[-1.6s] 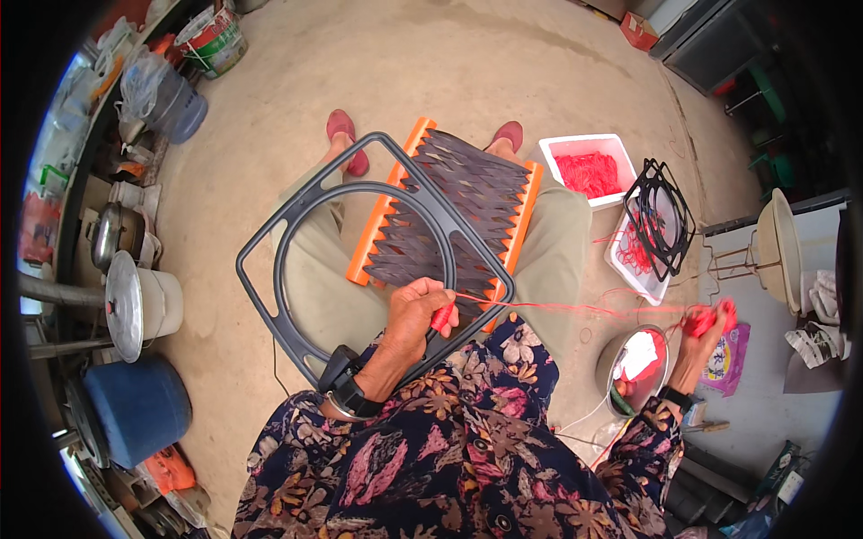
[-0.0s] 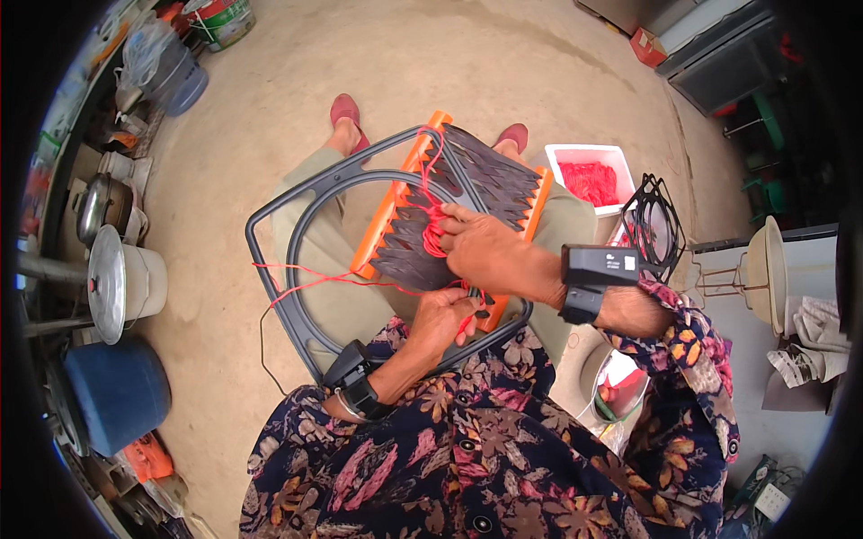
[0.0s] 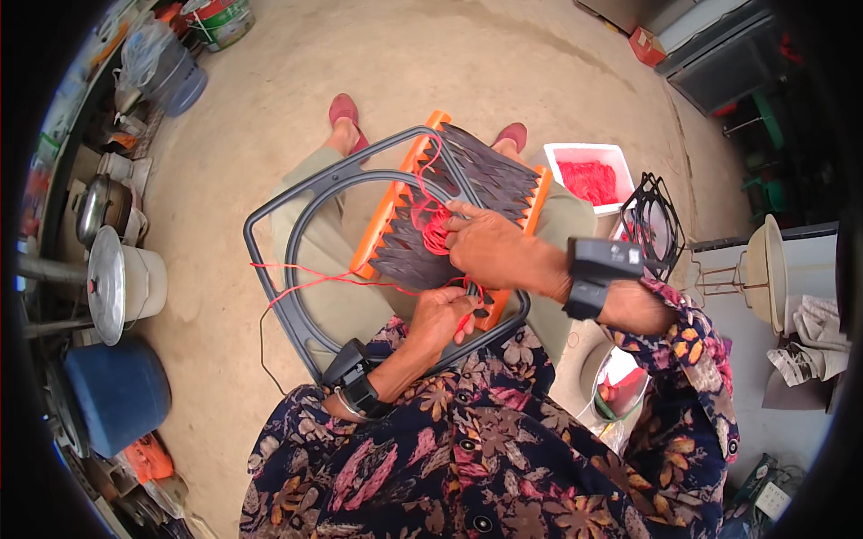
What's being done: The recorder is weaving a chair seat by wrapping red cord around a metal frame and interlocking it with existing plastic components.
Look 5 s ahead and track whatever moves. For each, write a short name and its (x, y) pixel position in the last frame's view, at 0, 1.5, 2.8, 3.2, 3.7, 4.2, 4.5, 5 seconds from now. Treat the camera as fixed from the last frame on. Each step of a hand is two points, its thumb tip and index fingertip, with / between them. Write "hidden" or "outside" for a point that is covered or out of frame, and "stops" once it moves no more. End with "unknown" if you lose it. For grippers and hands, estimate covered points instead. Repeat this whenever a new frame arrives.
dark gray square frame with inner ring: (382, 260) (367, 248) (365, 247) (365, 251) (394, 253) (380, 246) (357, 246) (346, 266)
bundle of red cord: (436, 229) (661, 320) (668, 361) (713, 328) (501, 135) (444, 256) (460, 243) (455, 237)
left hand: (475, 297)/(482, 307) (458, 265)/(465, 274) (448, 257)/(450, 262) (456, 266)/(458, 272) (484, 294)/(484, 307) (478, 285)/(484, 285) (452, 275)/(455, 283) (434, 289)/(436, 300)
right hand: (475, 259)/(471, 259) (687, 295)/(677, 293) (700, 340)/(688, 351) (732, 302)/(723, 322) (455, 147)/(458, 132) (470, 255)/(438, 240) (491, 262)/(490, 256) (459, 271)/(456, 265)

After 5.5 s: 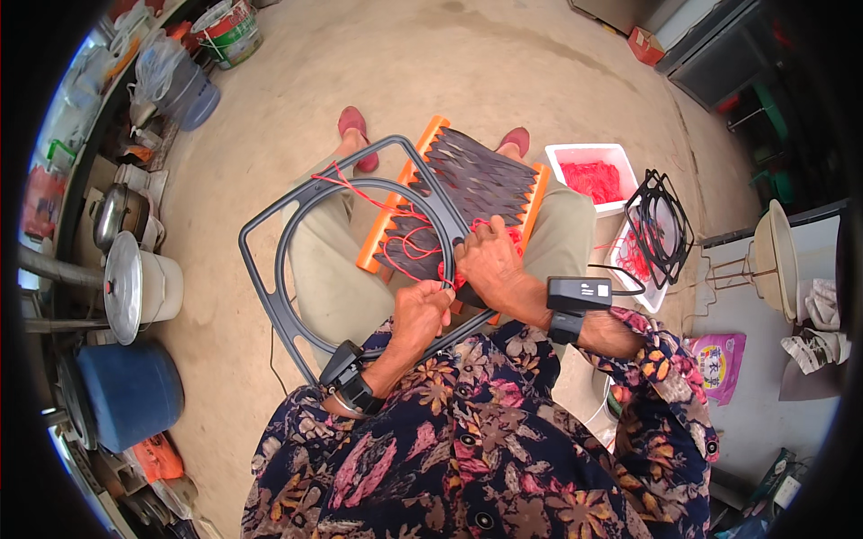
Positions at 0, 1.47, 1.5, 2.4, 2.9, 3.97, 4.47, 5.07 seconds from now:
dark gray square frame with inner ring: (364, 264) (365, 260) (367, 260) (367, 256) (398, 260) (363, 245) (372, 244) (361, 245)
bundle of red cord: (477, 245) (624, 315) (596, 316) (654, 348) (481, 242) (438, 239) (486, 260) (709, 389)
left hand: (451, 291)/(454, 300) (438, 278)/(441, 286) (439, 278)/(441, 286) (442, 276)/(441, 278) (482, 310)/(481, 316) (448, 274)/(442, 283) (456, 279)/(453, 285) (445, 272)/(441, 278)
right hand: (476, 266)/(472, 252) (619, 307)/(617, 296) (590, 304)/(588, 291) (661, 334)/(656, 351) (503, 257)/(490, 233) (455, 289)/(476, 285) (497, 262)/(508, 255) (705, 378)/(714, 375)

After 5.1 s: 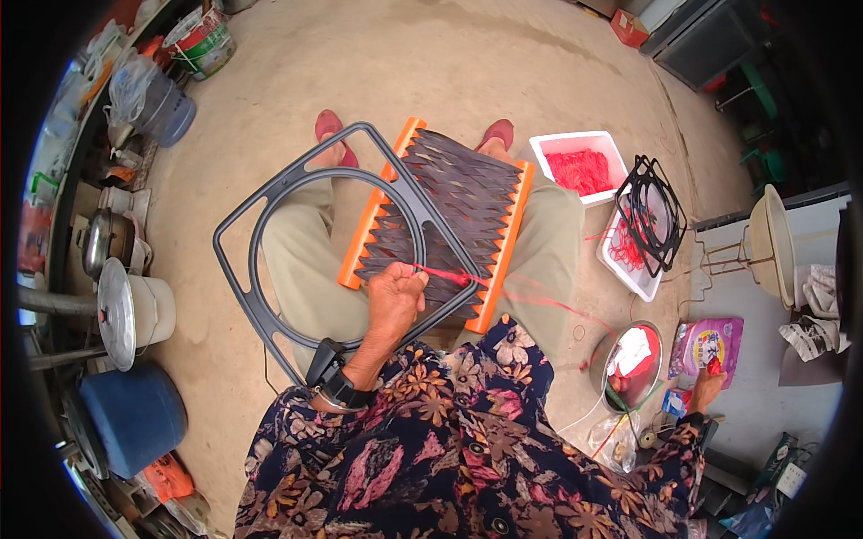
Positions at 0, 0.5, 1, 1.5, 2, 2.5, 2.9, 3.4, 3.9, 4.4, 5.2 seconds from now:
dark gray square frame with inner ring: (340, 256) (350, 256) (364, 255) (377, 265) (351, 239) (339, 249) (340, 255) (346, 261) (363, 255) (356, 254) (358, 260)
bundle of red cord: (712, 369) (532, 329) (587, 330) (409, 230) (431, 253) (431, 253) (431, 253) (594, 271) (684, 328) (606, 330) (670, 339)
left hand: (428, 275)/(424, 282) (428, 278)/(427, 285) (447, 294)/(440, 296) (464, 310)/(461, 320) (445, 261)/(442, 273) (427, 259)/(425, 270) (423, 268)/(422, 277) (431, 275)/(430, 283) (445, 281)/(444, 288) (431, 272)/(430, 280) (435, 280)/(435, 284)
right hand: (707, 357)/(717, 354) (509, 316)/(514, 326) (572, 308)/(579, 323) (413, 271)/(380, 249) (453, 241)/(444, 236) (442, 277)/(444, 275) (448, 281)/(447, 281) (630, 242)/(610, 249) (676, 314)/(676, 319) (600, 318)/(602, 331) (689, 313)/(684, 331)

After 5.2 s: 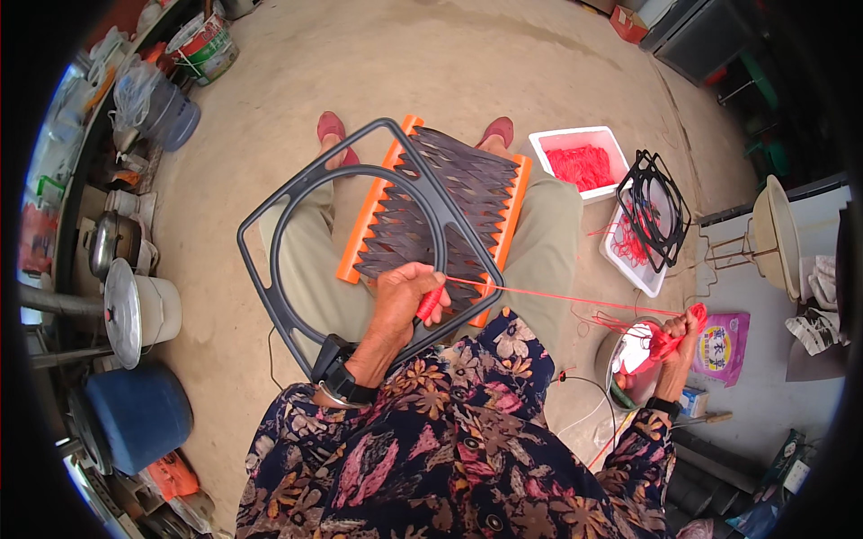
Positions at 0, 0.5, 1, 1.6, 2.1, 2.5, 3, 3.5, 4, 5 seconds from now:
dark gray square frame with inner ring: (361, 255) (376, 263) (376, 258) (381, 269) (387, 263) (363, 253) (348, 258) (347, 259) (361, 254) (366, 261)
bundle of red cord: (674, 334) (588, 93) (409, 195) (321, 177) (449, 242) (466, 274) (458, 263) (703, 308) (547, 311) (580, 325)
left hand: (439, 274)/(439, 279) (457, 291)/(457, 297) (460, 293)/(459, 297) (470, 297)/(471, 303) (474, 306)/(481, 308) (455, 280)/(454, 280) (431, 252)/(437, 278) (440, 261)/(436, 277) (428, 268)/(439, 282) (457, 293)/(451, 300)
right hand: (693, 308)/(688, 326) (549, 54)/(525, 68) (415, 209)/(404, 163) (352, 192)/(330, 174) (469, 277)/(466, 279) (475, 241)/(459, 242) (476, 287)/(458, 279) (723, 285)/(716, 295) (545, 299)/(542, 283) (575, 303)/(572, 314)

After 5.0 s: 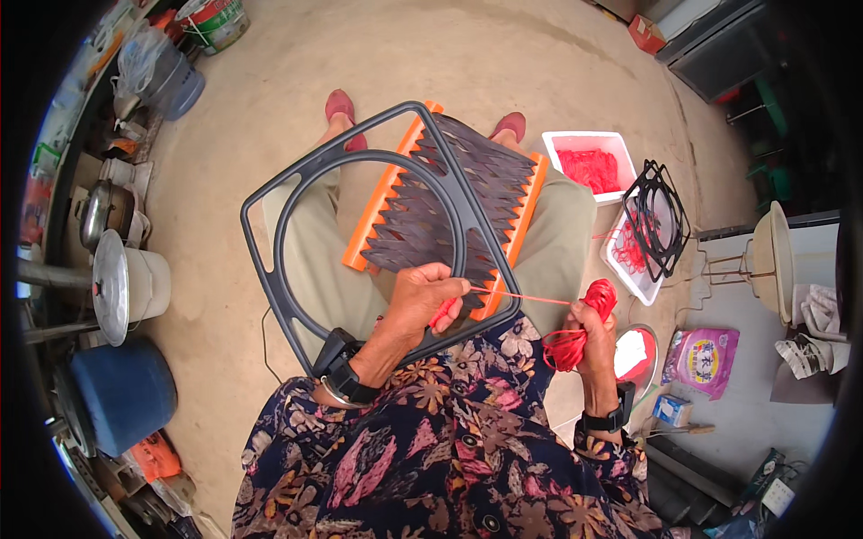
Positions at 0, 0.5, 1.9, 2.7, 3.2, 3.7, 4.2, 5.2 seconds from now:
dark gray square frame with inner ring: (372, 243) (379, 246) (351, 227) (347, 226) (353, 233) (376, 238) (393, 239) (359, 223)
bundle of red cord: (583, 325) (619, 245) (450, 229) (683, 356) (565, 311) (612, 284) (445, 215) (462, 264)
left hand: (464, 282)/(457, 289) (475, 287)/(470, 294) (443, 243)/(438, 254) (437, 243)/(429, 256) (442, 249)/(435, 264) (462, 277)/(457, 277) (487, 288)/(482, 287) (450, 244)/(446, 247)
right hand: (579, 303)/(575, 313) (600, 243)/(606, 228) (468, 260)/(445, 250) (681, 341)/(680, 342) (556, 300)/(560, 282) (608, 276)/(609, 265) (461, 254)/(440, 250) (486, 276)/(473, 266)

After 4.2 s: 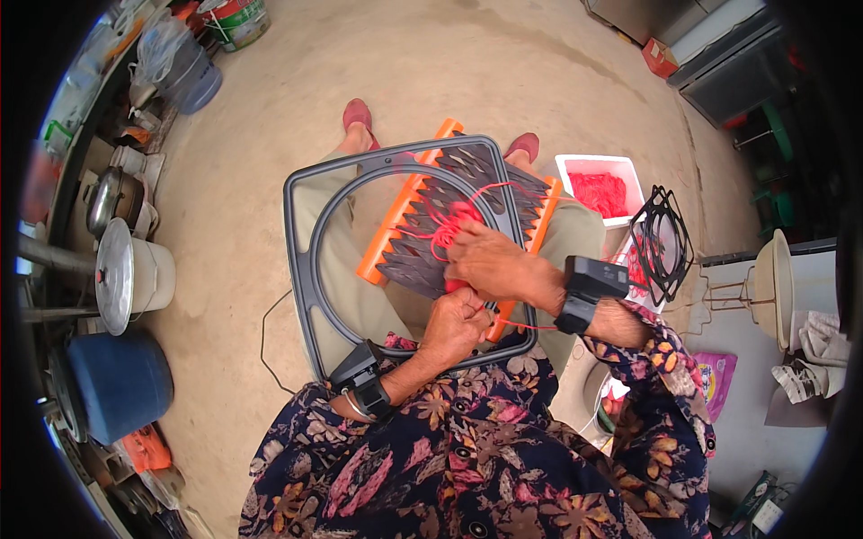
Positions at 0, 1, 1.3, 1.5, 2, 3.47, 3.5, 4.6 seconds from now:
dark gray square frame with inner ring: (405, 259) (371, 241) (373, 244) (376, 239) (376, 241) (387, 249) (385, 242) (365, 245)
bundle of red cord: (456, 237) (472, 287) (635, 333) (677, 392) (545, 339) (462, 267) (466, 268) (666, 368)
left hand: (493, 311)/(489, 310) (459, 265)/(455, 269) (460, 270)/(456, 273) (462, 266)/(458, 269) (458, 263)/(455, 267) (477, 279)/(473, 281) (473, 272)/(468, 275) (453, 263)/(449, 268)
right hand: (469, 276)/(449, 271) (496, 301)/(484, 290) (666, 299)/(643, 311) (691, 370)/(683, 375) (532, 330)/(533, 316) (461, 253)/(438, 246) (464, 243)/(443, 235) (698, 352)/(680, 348)

